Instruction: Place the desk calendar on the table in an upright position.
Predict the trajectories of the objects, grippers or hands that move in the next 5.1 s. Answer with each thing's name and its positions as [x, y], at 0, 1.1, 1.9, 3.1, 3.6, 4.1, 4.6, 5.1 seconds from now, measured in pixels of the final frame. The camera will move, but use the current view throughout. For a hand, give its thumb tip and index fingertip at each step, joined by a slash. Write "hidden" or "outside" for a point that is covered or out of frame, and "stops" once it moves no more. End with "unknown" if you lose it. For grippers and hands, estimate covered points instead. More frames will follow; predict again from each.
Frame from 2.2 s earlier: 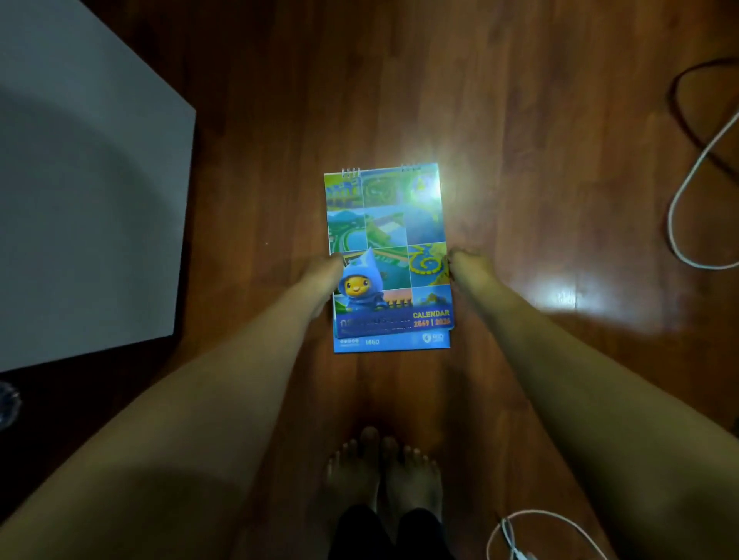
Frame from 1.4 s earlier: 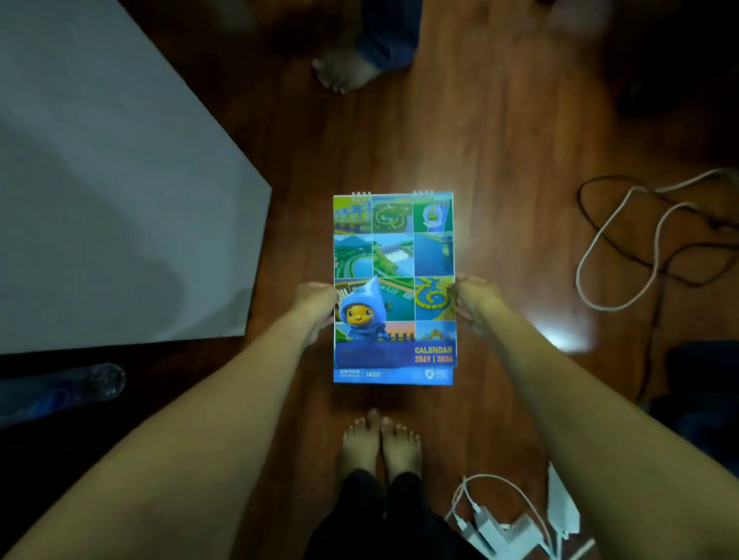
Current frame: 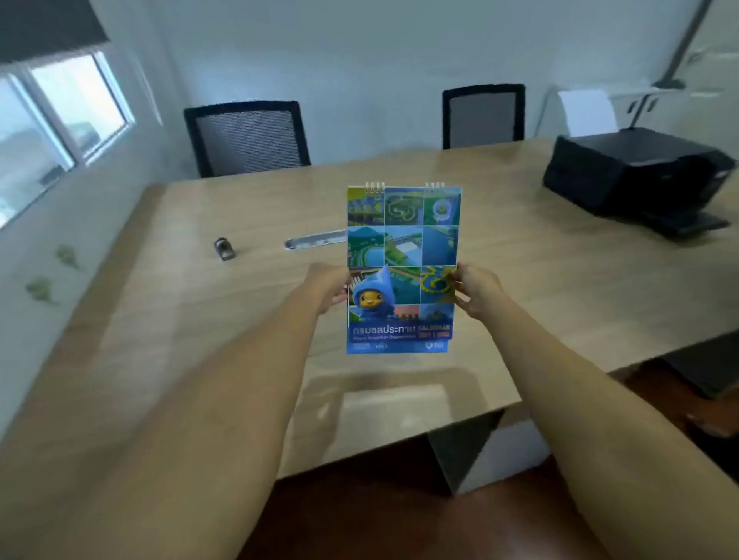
blue spiral-bound desk calendar: [402, 270] [241, 274] [239, 274] [246, 267] [262, 273] [268, 272] [268, 271] [265, 263]
left hand: [350, 280]/[351, 275] [214, 320]/[211, 313] [203, 304]/[207, 298] [207, 300]/[208, 303] [217, 298]/[221, 296] [231, 296]/[197, 265] [227, 289]/[200, 282] [282, 293]/[250, 298]
right hand: [453, 276]/[447, 266] [279, 254]/[269, 251] [273, 268]/[264, 262] [230, 334]/[271, 277] [260, 335]/[282, 278] [268, 331]/[282, 276] [284, 288]/[302, 264] [301, 213]/[280, 240]

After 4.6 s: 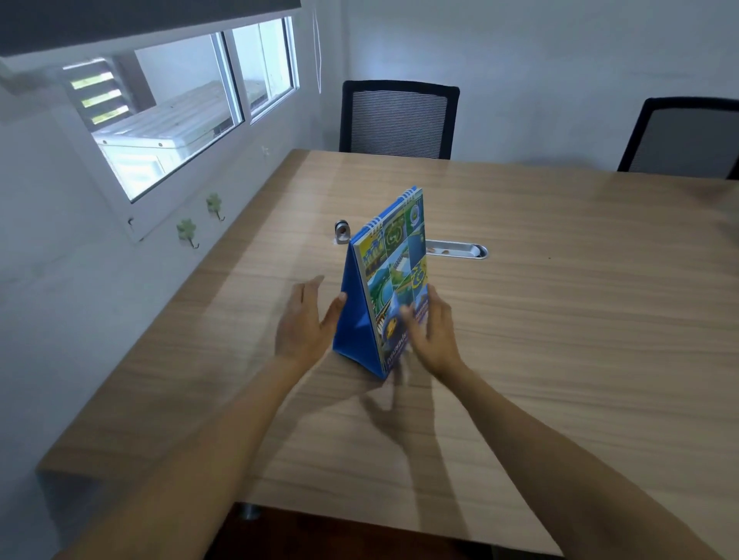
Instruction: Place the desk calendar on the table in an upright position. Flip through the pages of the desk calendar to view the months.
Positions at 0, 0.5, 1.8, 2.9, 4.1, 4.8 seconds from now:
blue spiral-bound desk calendar: [388, 283] [388, 274] [404, 282] [406, 296] stops
left hand: [344, 295]/[319, 275] [403, 325]/[362, 309] [349, 261]/[371, 266] [348, 290]/[347, 287] [334, 306]/[352, 290] [335, 300]/[355, 292]
right hand: [400, 309]/[425, 284] [444, 227]/[408, 248] [456, 299]/[455, 273] [456, 296]/[472, 301] [440, 206]/[428, 188] [489, 264]/[467, 268]

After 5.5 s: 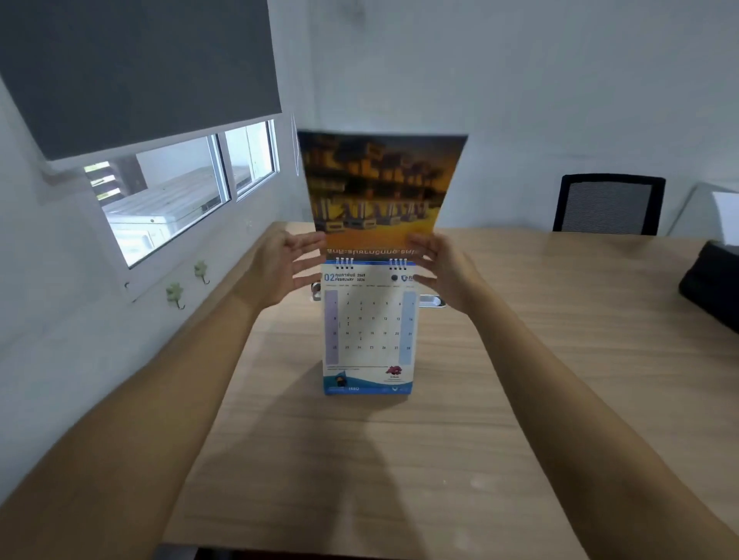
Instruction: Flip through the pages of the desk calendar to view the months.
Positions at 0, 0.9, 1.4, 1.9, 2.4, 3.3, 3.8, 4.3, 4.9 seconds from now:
left hand: [300, 242]/[328, 239] [324, 299]/[334, 300] [308, 302]/[340, 313] [261, 302]/[320, 331] [274, 288]/[322, 325] [304, 292]/[321, 307] [304, 294]/[327, 316] [326, 323]/[326, 325] [295, 311]/[323, 321]
right hand: [424, 234]/[401, 242] [432, 296]/[397, 298] [433, 309]/[407, 311] [473, 273]/[423, 296] [407, 229]/[384, 246] [428, 301]/[405, 308] [410, 317]/[404, 320] [418, 321]/[425, 325] [453, 256]/[425, 267]

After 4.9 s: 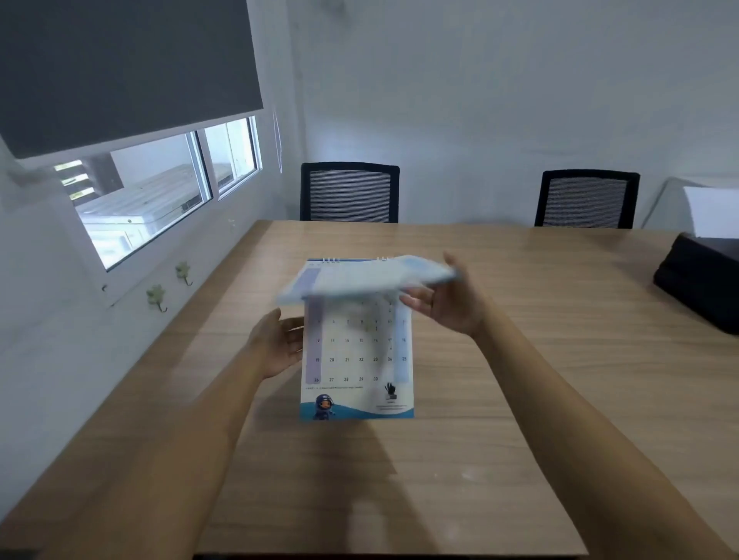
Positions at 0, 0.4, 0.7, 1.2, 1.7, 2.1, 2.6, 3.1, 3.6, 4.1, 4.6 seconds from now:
left hand: [282, 311]/[311, 320] [284, 310]/[314, 324] [286, 311]/[317, 324] [286, 279]/[321, 307] [306, 246]/[318, 249] [315, 269]/[318, 260] [324, 307]/[341, 302] [307, 316]/[308, 315] [302, 269]/[306, 273] [316, 278]/[320, 249] [327, 299]/[296, 267]
right hand: [440, 253]/[412, 264] [378, 229]/[369, 243] [393, 249]/[404, 245] [444, 264]/[397, 291] [403, 259]/[398, 242] [403, 282]/[403, 256] [395, 311]/[390, 303] [403, 306]/[411, 312] [413, 267]/[408, 276] [384, 263]/[389, 247] [387, 308]/[405, 277]

